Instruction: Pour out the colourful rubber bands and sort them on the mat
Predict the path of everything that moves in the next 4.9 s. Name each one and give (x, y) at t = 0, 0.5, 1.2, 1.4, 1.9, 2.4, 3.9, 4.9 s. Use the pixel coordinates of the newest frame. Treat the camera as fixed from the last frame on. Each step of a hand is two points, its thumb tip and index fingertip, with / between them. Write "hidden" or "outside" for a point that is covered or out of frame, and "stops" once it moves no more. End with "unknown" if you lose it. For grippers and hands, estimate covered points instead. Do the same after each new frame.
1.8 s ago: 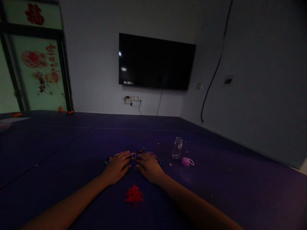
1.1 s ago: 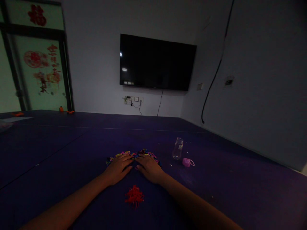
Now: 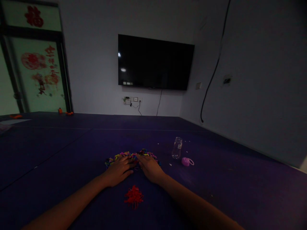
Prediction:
red rubber band: hidden hidden (135, 171) (136, 185) hidden hidden hidden hidden
left hand: (132, 172)/(138, 166) (132, 171)/(137, 167) (133, 169)/(138, 175) (135, 182)/(138, 191) (133, 169)/(130, 181) (127, 165)/(130, 164) (127, 164)/(132, 165) (126, 164)/(132, 163)
right hand: (140, 163)/(135, 156) (140, 163)/(135, 155) (149, 152)/(146, 153) (149, 152)/(146, 154) (146, 155)/(144, 158) (135, 170)/(135, 173) (145, 159)/(143, 162) (141, 163)/(139, 161)

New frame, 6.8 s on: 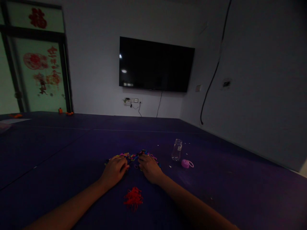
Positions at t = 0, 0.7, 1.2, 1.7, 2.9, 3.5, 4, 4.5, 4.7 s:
left hand: (127, 165)/(125, 169) (127, 164)/(127, 167) (126, 163)/(126, 167) (126, 164)/(125, 169) (126, 166)/(132, 162) (127, 166)/(127, 168) (128, 164)/(129, 168) (128, 164)/(128, 169) (128, 165)/(127, 171)
right hand: (140, 166)/(136, 163) (139, 167)/(134, 165) (141, 164)/(137, 165) (139, 167)/(135, 165) (135, 173)/(129, 167) (134, 175)/(128, 170) (134, 176)/(127, 170) (134, 174)/(129, 170) (135, 172)/(129, 168)

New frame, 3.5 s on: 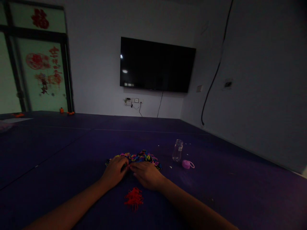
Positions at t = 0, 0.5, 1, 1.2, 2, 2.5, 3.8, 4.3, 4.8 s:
small bunch of red rubber bands: (129, 166) (129, 166) (129, 165) (130, 166) (129, 166) (127, 167) (127, 168) (123, 163) (120, 159)
left hand: (127, 166)/(128, 168) (129, 164)/(130, 168) (128, 165)/(128, 169) (129, 165)/(127, 171) (127, 166)/(132, 166) (124, 165)/(127, 167) (126, 164)/(125, 170) (125, 163)/(125, 167) (119, 158)/(118, 162)
right hand: (134, 176)/(129, 171) (134, 176)/(128, 170) (135, 175)/(129, 170) (135, 173)/(130, 168) (134, 176)/(127, 169) (134, 176)/(128, 171) (151, 155)/(149, 150) (141, 163)/(136, 163) (141, 164)/(136, 165)

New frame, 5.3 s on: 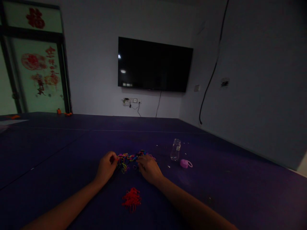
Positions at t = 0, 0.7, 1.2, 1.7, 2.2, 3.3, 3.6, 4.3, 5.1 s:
small bunch of red rubber bands: (118, 160) hidden hidden hidden (126, 168) stops
left hand: (117, 158)/(115, 162) (125, 167)/(126, 171) (124, 167)/(124, 172) (125, 165)/(124, 172) (127, 167)/(126, 170) stops
right hand: (139, 164)/(134, 164) (138, 164)/(136, 157) (140, 162)/(138, 154) (147, 162)/(141, 159) (143, 160)/(141, 160) (141, 160)/(138, 157) (141, 159)/(138, 158) (141, 160)/(139, 161) (146, 155)/(143, 156)

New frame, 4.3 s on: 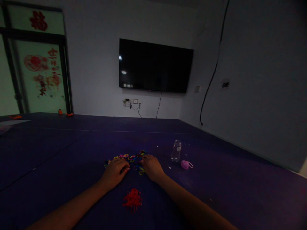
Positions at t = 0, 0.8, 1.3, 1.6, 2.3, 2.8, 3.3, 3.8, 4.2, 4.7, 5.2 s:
right hand: (142, 161)/(140, 162) (147, 156)/(144, 156) (142, 163)/(136, 161) (135, 171)/(128, 171) (134, 170)/(128, 171) (136, 168)/(130, 169) (133, 170)/(131, 170) (133, 171)/(132, 172) (132, 173)/(131, 174) (133, 171)/(132, 172) (131, 175)/(131, 176)

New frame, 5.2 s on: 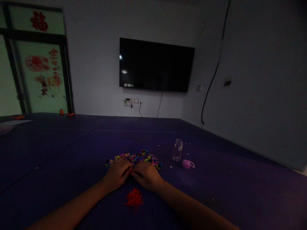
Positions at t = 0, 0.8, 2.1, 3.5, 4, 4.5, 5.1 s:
right hand: (132, 175)/(132, 175) (132, 175)/(129, 174) (133, 174)/(131, 176) (146, 161)/(142, 160) (142, 165)/(138, 164) (141, 165)/(140, 169) (141, 166)/(139, 168)

